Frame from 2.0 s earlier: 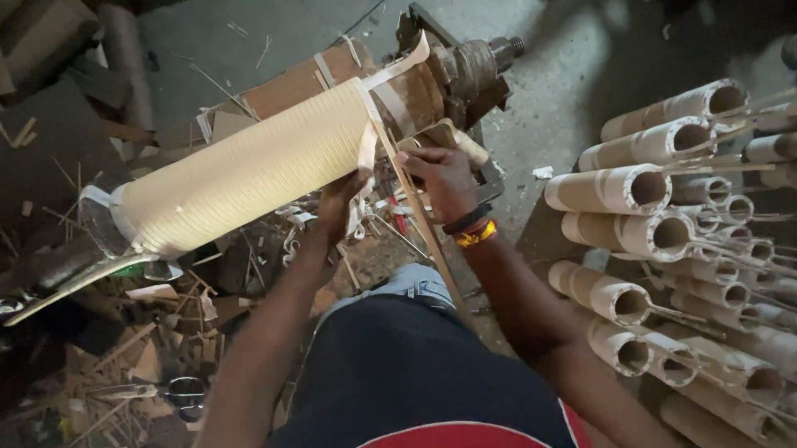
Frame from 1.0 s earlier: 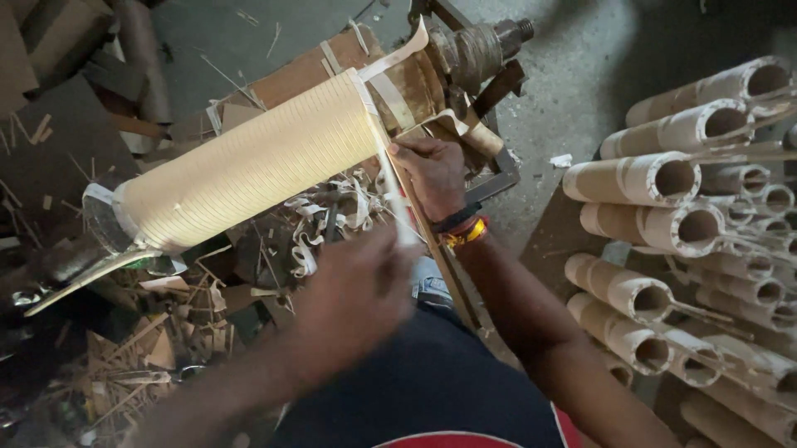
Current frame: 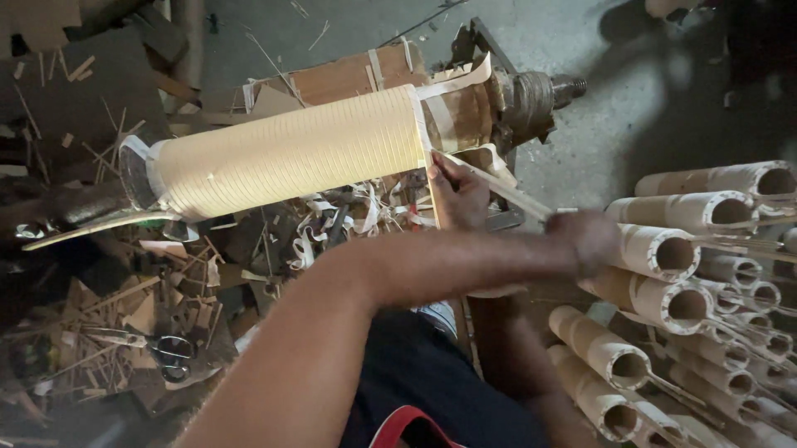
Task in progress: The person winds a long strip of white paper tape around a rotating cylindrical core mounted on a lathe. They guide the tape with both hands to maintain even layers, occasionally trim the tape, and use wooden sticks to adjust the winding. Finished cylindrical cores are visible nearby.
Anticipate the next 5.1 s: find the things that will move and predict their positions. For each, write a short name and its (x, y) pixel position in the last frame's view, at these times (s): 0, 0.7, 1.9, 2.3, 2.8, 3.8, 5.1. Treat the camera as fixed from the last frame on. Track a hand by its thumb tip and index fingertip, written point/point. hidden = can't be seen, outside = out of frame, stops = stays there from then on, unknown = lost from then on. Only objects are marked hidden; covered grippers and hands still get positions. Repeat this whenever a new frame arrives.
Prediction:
white tape strip: (529, 207) (422, 159) (357, 240) (370, 291) (536, 237) (417, 197) (405, 243)
bunch of thin wooden sticks: (442, 228) (446, 235) (451, 240) (447, 248) (443, 244) (447, 251) (455, 266)
left hand: (600, 258)/(595, 250) (409, 169)/(432, 164) (349, 254)/(337, 279) (364, 326)/(354, 349) (586, 309)/(571, 304) (428, 174)/(419, 189) (398, 259)/(389, 274)
right hand: (430, 171)/(432, 157) (441, 165)/(428, 162) (442, 163)/(435, 157) (441, 167)/(432, 164) (438, 176)/(432, 182) (407, 219)/(410, 238) (443, 173)/(437, 173)

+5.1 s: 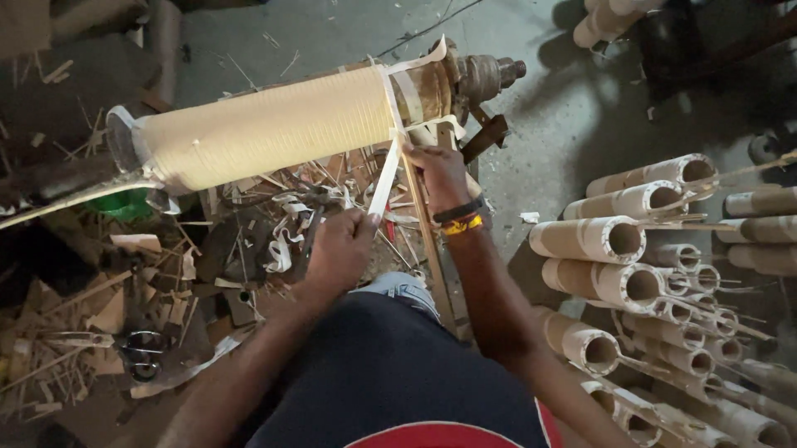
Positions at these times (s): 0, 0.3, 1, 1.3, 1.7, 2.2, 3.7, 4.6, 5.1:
white tape strip: (379, 205) (411, 198) (463, 234) (386, 217) (393, 192) (393, 195) (439, 252) (414, 276) (381, 266)
bunch of thin wooden sticks: (426, 234) (422, 232) (423, 271) (422, 242) (433, 249) (435, 255) (431, 263) (433, 264) (427, 255)
left hand: (373, 219)/(365, 237) (418, 224)/(405, 236) (462, 216)/(448, 206) (402, 183)/(399, 199) (399, 193)/(380, 212) (388, 216)/(377, 226) (406, 182)/(413, 183) (417, 201)/(418, 213) (429, 194)/(427, 205)
right hand: (409, 149)/(404, 152) (411, 163)/(403, 164) (402, 186)/(388, 201) (384, 226)/(374, 244) (500, 226)/(484, 222) (440, 212)/(437, 214) (434, 210)/(409, 210) (357, 296)/(359, 253) (439, 294)/(455, 277)

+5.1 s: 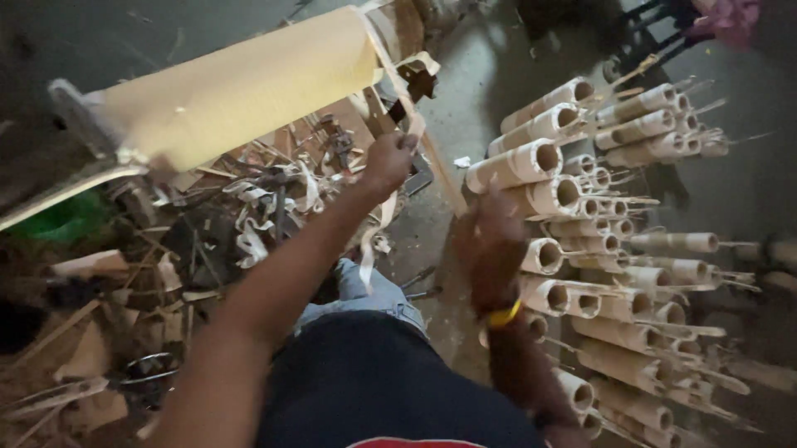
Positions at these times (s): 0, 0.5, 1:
white tape strip: (386, 212) (407, 152) (411, 162)
bunch of thin wooden sticks: (442, 180) (469, 236) (456, 220)
left hand: (420, 127)/(416, 142) (412, 145)/(406, 158) (414, 171)/(408, 180)
right hand: (471, 206)/(480, 188) (427, 131)/(418, 140) (418, 123)/(414, 133)

